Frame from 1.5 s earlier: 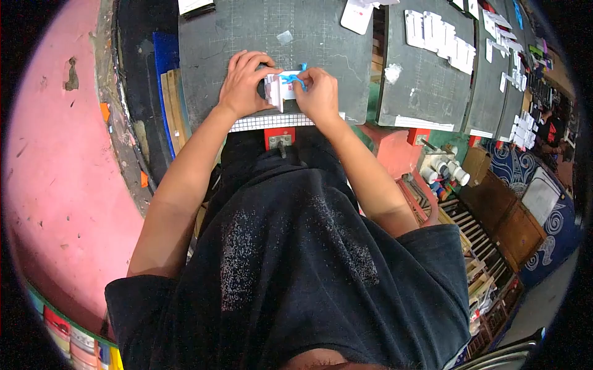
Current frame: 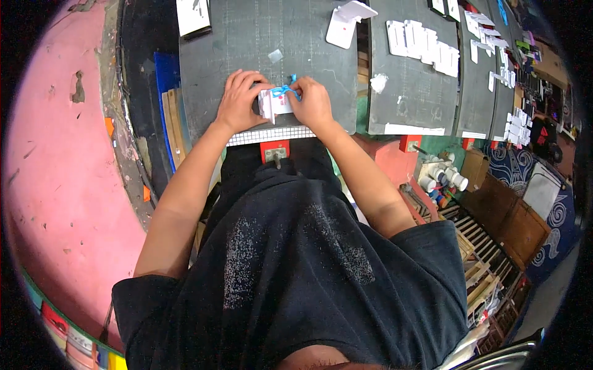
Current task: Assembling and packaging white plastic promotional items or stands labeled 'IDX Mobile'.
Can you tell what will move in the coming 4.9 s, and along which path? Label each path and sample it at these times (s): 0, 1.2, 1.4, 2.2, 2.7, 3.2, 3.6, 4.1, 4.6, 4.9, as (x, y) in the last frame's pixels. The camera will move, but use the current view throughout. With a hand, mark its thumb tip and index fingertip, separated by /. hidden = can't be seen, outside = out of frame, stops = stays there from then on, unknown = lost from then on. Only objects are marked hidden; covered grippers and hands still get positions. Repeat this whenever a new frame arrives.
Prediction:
white folding phone stand: (276, 103) (270, 111) (268, 115) (272, 119) (278, 113) (395, 52) (444, 56) (453, 56) stops
white folding phone stand: (345, 24) (345, 24) (345, 24) (345, 24) (345, 24) (345, 24) (345, 24) (345, 24) (334, 31) (315, 53)
blue cloth strip: (284, 89) (321, 68) (319, 61) (345, 59) (345, 59) (345, 59) (345, 59) (345, 59) (333, 61) (335, 60)
left hand: (267, 115)/(272, 89) (265, 126)/(258, 97) (263, 129)/(255, 101) (267, 142)/(253, 96) (262, 134)/(261, 102) (299, 121)/(289, 81) (272, 137)/(269, 118) (292, 60)/(289, 40) (320, 24)/(313, 15) (291, 51)/(280, 55)
right hand: (289, 93)/(294, 91) (309, 86)/(298, 74) (315, 89)/(302, 81) (291, 138)/(283, 123) (289, 119)/(280, 94) (393, 65)/(399, 56) (442, 61)/(448, 63) (414, 61)/(421, 56) (334, 77)/(327, 60) (335, 74)/(330, 63)

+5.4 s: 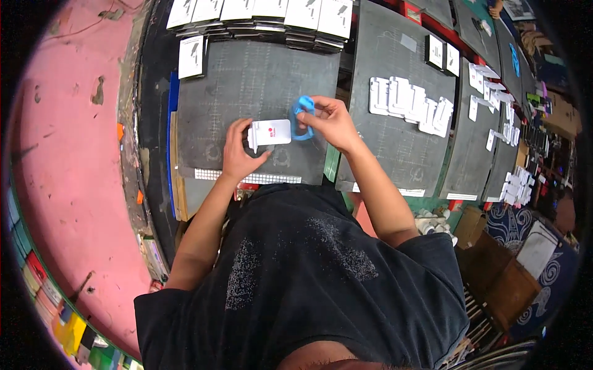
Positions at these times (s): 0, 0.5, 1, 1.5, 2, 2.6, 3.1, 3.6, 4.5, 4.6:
blue cloth strip: (302, 117) (272, 134) (269, 132) (269, 120) (270, 126) (274, 126) (272, 119) stops
right hand: (299, 119)/(296, 108) (280, 141)/(275, 132) (274, 146)/(271, 141) (278, 130)/(276, 128) (274, 132)/(273, 127) (279, 129)/(279, 125) (280, 128)/(280, 123) (275, 131)/(274, 127) (276, 126)/(275, 123) (276, 126)/(275, 123)

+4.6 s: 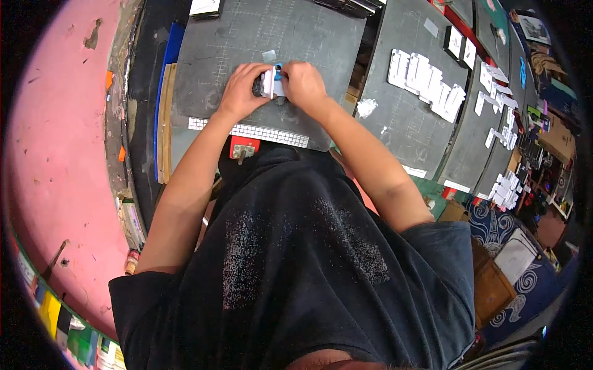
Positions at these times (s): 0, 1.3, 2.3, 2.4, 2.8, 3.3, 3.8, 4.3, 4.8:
white folding phone stand: (272, 82) (275, 84) (275, 83) (275, 83) (274, 83) (273, 81) (276, 83) (285, 83) (256, 111)
blue cloth strip: (279, 74) (282, 69) (282, 70) (281, 82) (276, 82) (280, 68) (288, 78) (334, 92) (316, 76)
left hand: (270, 95)/(271, 67) (271, 96)/(272, 68) (272, 95)/(270, 66) (272, 96)/(270, 66) (270, 95)/(268, 66) (271, 95)/(270, 67) (275, 95)/(272, 66) (272, 94)/(273, 67) (252, 121)/(243, 89)
right hand: (286, 81)/(285, 78) (289, 79)/(289, 77) (289, 83)/(289, 81) (288, 85)/(288, 82) (282, 86)/(283, 85) (288, 77)/(288, 75) (292, 83)/(293, 81) (337, 83)/(342, 84) (317, 91)/(322, 77)

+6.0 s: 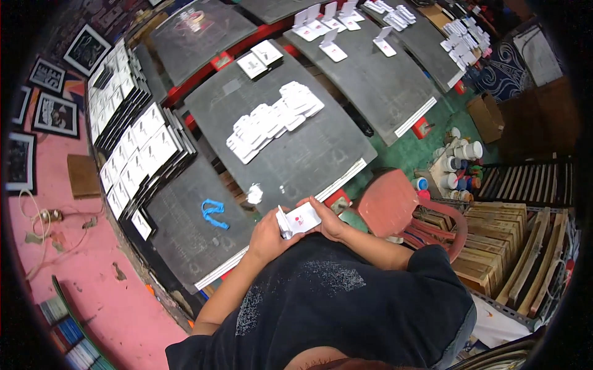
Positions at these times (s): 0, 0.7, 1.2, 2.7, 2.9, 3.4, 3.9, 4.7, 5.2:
white folding phone stand: (297, 220) (322, 203) (294, 160) (295, 108) stops
left hand: (303, 236)/(288, 210) (321, 227)/(305, 201) (294, 195)/(263, 166) (340, 218)/(341, 207) (335, 215)/(338, 212) (321, 220)/(324, 223) (342, 152)/(341, 154) (379, 128)/(375, 126) (404, 90)/(398, 83)
right hand: (309, 196)/(295, 205) (310, 201)/(305, 196) (297, 168)/(295, 155) (345, 144)/(346, 143) (392, 83)/(394, 82) (393, 27)/(403, 41) (386, 27)/(400, 45) (386, 38)/(385, 19) (396, 31)/(394, 17)

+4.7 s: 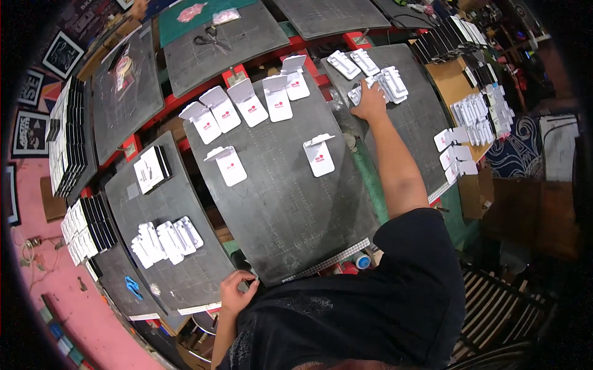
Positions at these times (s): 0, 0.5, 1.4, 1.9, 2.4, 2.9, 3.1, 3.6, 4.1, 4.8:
folded white phone stand: (363, 93) (369, 98) (275, 239) (269, 259) (258, 264) (244, 287) (214, 307) (190, 336) (180, 335) (157, 315)
folded white phone stand: hidden (367, 93) (262, 232) (260, 251) (246, 255) (208, 304) (199, 316) (183, 336) (174, 335) (154, 313)
bunch of folded white phone stands: (392, 85) (392, 85) (392, 85) (394, 87) (414, 94) (256, 266) (205, 297) (182, 278) (186, 271) (169, 288)
left hand: (256, 281)/(252, 278) (296, 258)/(295, 244) (270, 239)/(287, 220) (261, 257)/(286, 243) (249, 263)/(273, 244) (251, 286)/(256, 259) (222, 306)/(218, 280) (188, 335)/(187, 325) (180, 335)/(180, 321) (161, 313)/(163, 299)
right hand: (354, 111)/(363, 80) (367, 111)/(372, 87) (396, 78)/(407, 74) (386, 92)/(392, 87) (408, 94)/(409, 89) (287, 258)/(251, 249) (216, 296)/(198, 284) (181, 287)/(181, 265) (183, 282)/(177, 251) (164, 326)/(149, 305)

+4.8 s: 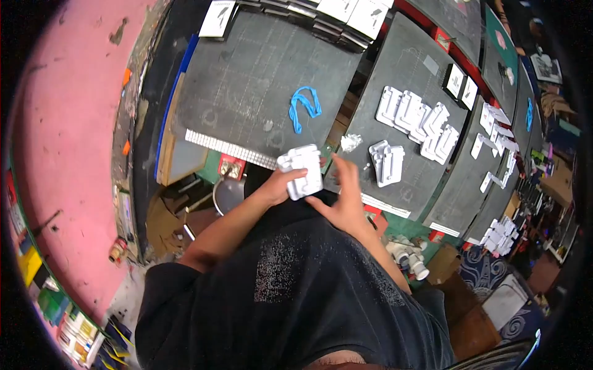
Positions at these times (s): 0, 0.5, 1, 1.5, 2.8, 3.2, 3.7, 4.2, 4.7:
folded white phone stand: (304, 172) (299, 180) (225, 168) (222, 173) (223, 176) (224, 176) (179, 216) (176, 209) (250, 96)
folded white phone stand: (287, 164) (324, 177) (351, 170) stops
left hand: (304, 172)/(312, 154) (311, 177)/(312, 162) (228, 156)/(246, 160) (225, 166)/(241, 185) (214, 177)/(226, 197) (214, 175)/(230, 191) (168, 230)/(174, 233) (168, 223)/(170, 229) (231, 76)/(262, 65)
right hand: (316, 196)/(339, 157) (314, 188)/(337, 158) (339, 175)/(365, 165) (241, 190)/(243, 163) (251, 157)/(250, 149) (257, 141)/(256, 130) (273, 258)/(293, 253) (287, 270)/(297, 278) (251, 127)/(259, 100)

